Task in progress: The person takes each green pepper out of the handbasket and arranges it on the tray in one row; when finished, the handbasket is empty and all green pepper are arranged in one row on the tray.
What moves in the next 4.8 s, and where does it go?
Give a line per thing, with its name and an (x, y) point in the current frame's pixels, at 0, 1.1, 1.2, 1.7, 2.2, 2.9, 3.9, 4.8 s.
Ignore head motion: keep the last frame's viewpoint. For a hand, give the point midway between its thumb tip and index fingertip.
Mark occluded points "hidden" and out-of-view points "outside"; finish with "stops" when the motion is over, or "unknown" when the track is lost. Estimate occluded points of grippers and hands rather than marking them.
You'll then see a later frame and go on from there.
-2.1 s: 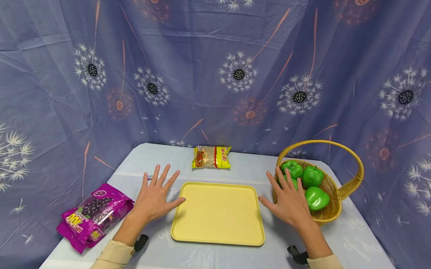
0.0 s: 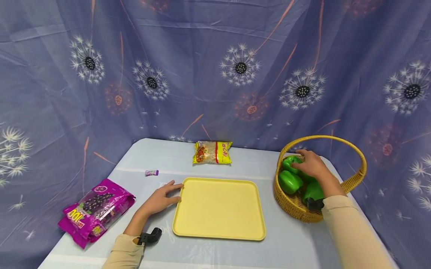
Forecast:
green bell pepper: (292, 164) (293, 162) (293, 162) (298, 162) (298, 162) (282, 167) (243, 169) (217, 172)
right hand: (296, 159) (297, 160) (298, 159) (301, 157) (302, 156) (287, 164) (246, 167) (218, 171)

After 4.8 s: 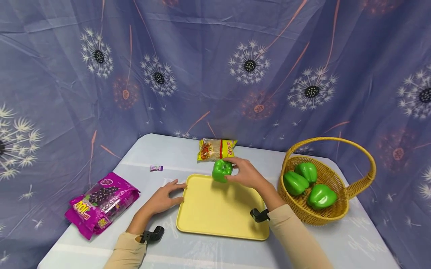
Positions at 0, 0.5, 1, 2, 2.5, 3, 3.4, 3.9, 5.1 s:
green bell pepper: (222, 170) (212, 173) (201, 174) (194, 174) stops
right hand: (223, 169) (212, 171) (200, 171) (200, 169) (219, 167) (240, 169) (258, 170) (279, 173) (296, 180)

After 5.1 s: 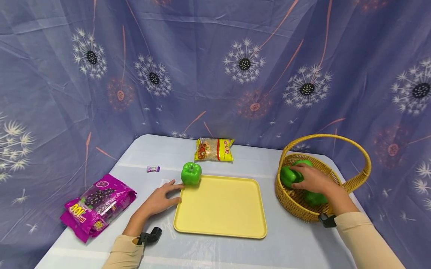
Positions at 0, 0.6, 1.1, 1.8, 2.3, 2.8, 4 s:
green bell pepper: (291, 177) (291, 177) (291, 174) (293, 171) (290, 170) (276, 167) (245, 169)
right hand: (292, 178) (293, 176) (293, 169) (293, 167) (288, 165) (274, 163) (240, 167)

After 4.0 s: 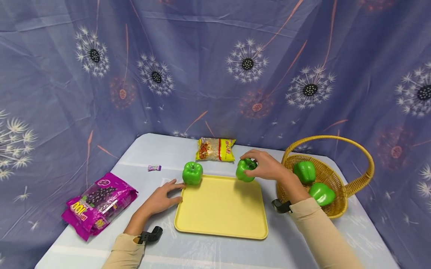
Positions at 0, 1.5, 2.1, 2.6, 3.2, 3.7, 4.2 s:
green bell pepper: (246, 170) (215, 174) stops
right hand: (242, 167) (209, 172) (205, 172) (216, 169) (242, 166) (265, 165) (289, 166)

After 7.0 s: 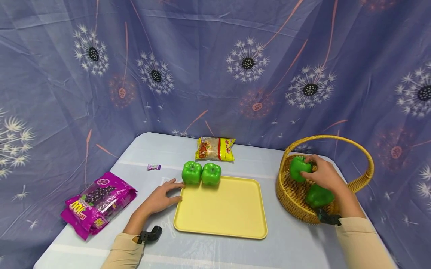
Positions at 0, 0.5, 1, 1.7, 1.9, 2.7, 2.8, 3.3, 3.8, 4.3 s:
green bell pepper: (301, 169) (298, 168) (294, 169) (286, 173) (281, 174) (258, 175) (256, 175) (245, 175) (236, 174) (231, 174)
right hand: (305, 168) (303, 169) (300, 172) (292, 177) (287, 179) (263, 181) (260, 180) (250, 181) (241, 179) (235, 179)

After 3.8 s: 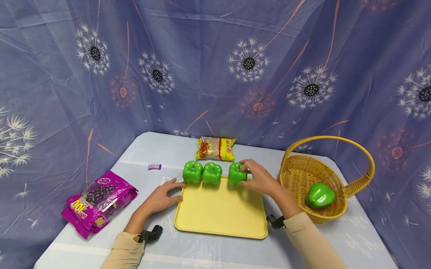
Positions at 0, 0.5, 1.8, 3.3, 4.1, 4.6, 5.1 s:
right hand: (241, 179) (235, 179) (238, 175) (306, 170) (309, 177) (310, 179) (312, 181)

